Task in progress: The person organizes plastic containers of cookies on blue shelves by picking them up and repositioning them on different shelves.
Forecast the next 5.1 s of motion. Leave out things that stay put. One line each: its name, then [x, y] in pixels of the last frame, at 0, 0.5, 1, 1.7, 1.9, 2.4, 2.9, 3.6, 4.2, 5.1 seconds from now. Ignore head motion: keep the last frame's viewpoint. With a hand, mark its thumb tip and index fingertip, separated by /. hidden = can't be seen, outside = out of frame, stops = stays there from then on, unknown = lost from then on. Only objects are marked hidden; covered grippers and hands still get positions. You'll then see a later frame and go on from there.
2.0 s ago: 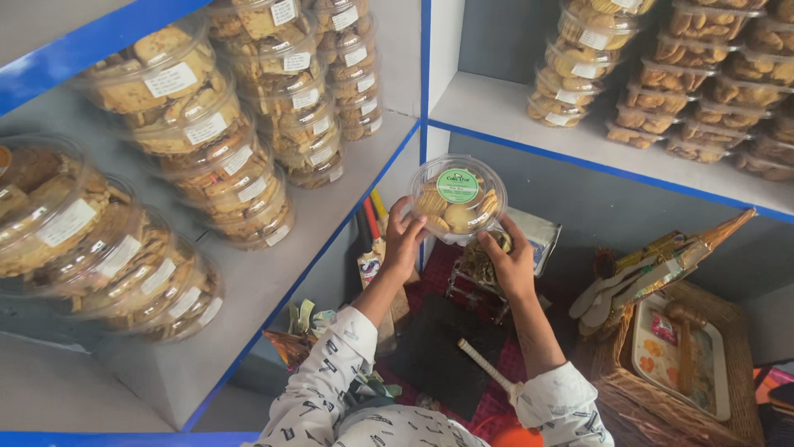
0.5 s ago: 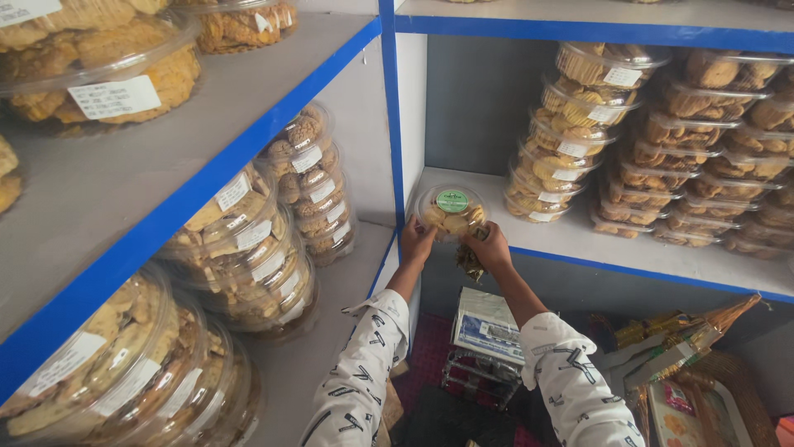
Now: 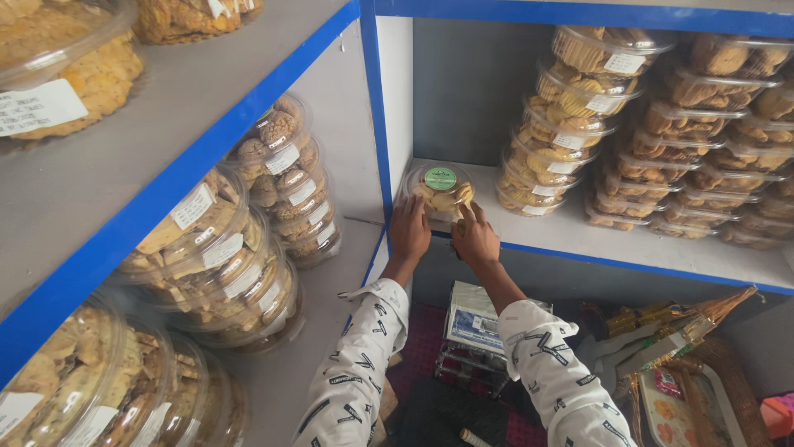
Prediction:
crumpled olive patterned cloth: [458, 248] [462, 248] [467, 251] [464, 239] [461, 319] outside outside outside outside outside
left hand: [422, 210]/[421, 197] [426, 209]/[422, 187] [430, 208]/[426, 180] [446, 254]/[444, 227] [450, 321]/[456, 304] outside outside outside outside outside
right hand: [454, 224]/[461, 206] [457, 222]/[459, 195] [459, 219]/[461, 190] [459, 237]/[471, 203] [456, 310]/[456, 294] outside outside outside outside outside

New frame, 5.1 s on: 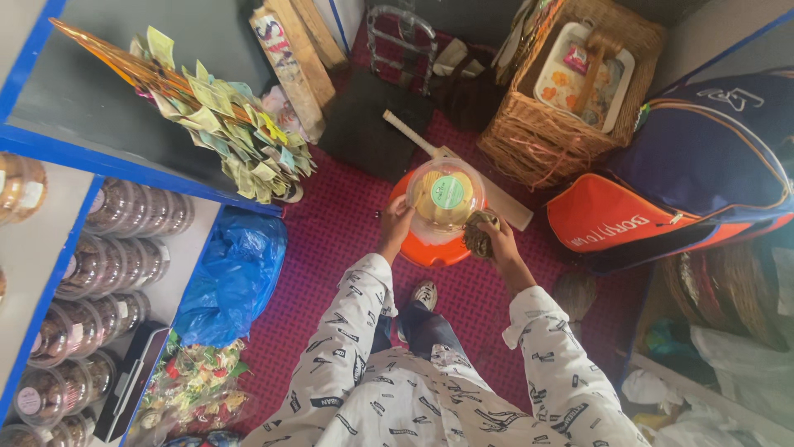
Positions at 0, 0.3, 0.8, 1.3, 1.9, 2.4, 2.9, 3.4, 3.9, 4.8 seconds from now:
round clear cookie tub with green label: [445, 196] [433, 168] [369, 133] [357, 148] [366, 151] [346, 137] [330, 137] [312, 112] [264, 33] outside
crumpled olive patterned cloth: [480, 233] [474, 213] [441, 168] [396, 77] [289, 142] [308, 217] [408, 168] [452, 144] [379, 137] outside
left hand: [415, 205]/[412, 191] [400, 187]/[391, 166] [340, 175]/[312, 128] [326, 188]/[301, 141] [335, 204]/[311, 156] [316, 183]/[289, 143] [301, 184]/[272, 143] [275, 173]/[243, 132] [223, 102]/[183, 54] outside
right hand: [473, 225]/[480, 210] [470, 202]/[476, 184] [432, 166]/[453, 129] [382, 94]/[389, 58] [294, 163]/[281, 143] [304, 228]/[304, 208] [387, 176]/[401, 161] [445, 151]/[450, 129] [348, 109]/[360, 78] outside

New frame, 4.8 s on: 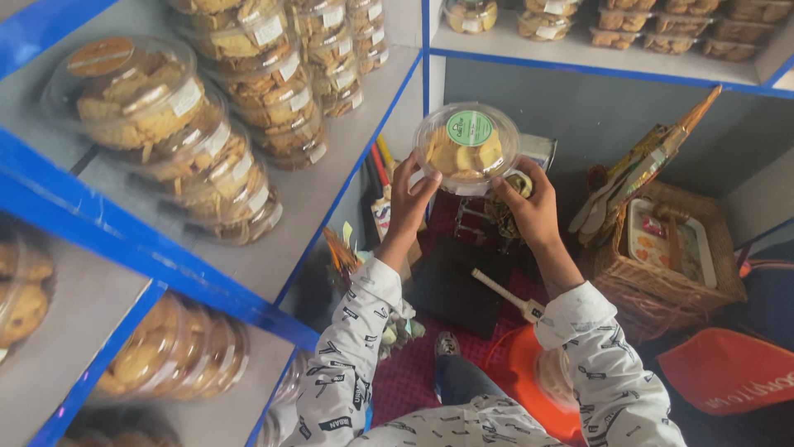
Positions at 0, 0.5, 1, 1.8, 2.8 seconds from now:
round clear cookie tub with green label: [466, 145] [471, 64] [468, 24] outside outside
crumpled olive patterned cloth: [509, 201] [509, 111] [502, 59] [494, 18] [479, 74]
left hand: [438, 174]/[415, 149] [453, 83]/[431, 73] [453, 37]/[432, 33] [461, 5]/outside [469, 84]/[468, 69]
right hand: [488, 180]/[512, 157] [491, 90]/[506, 75] [488, 38]/[494, 29] [483, 0]/outside [479, 59]/[490, 50]

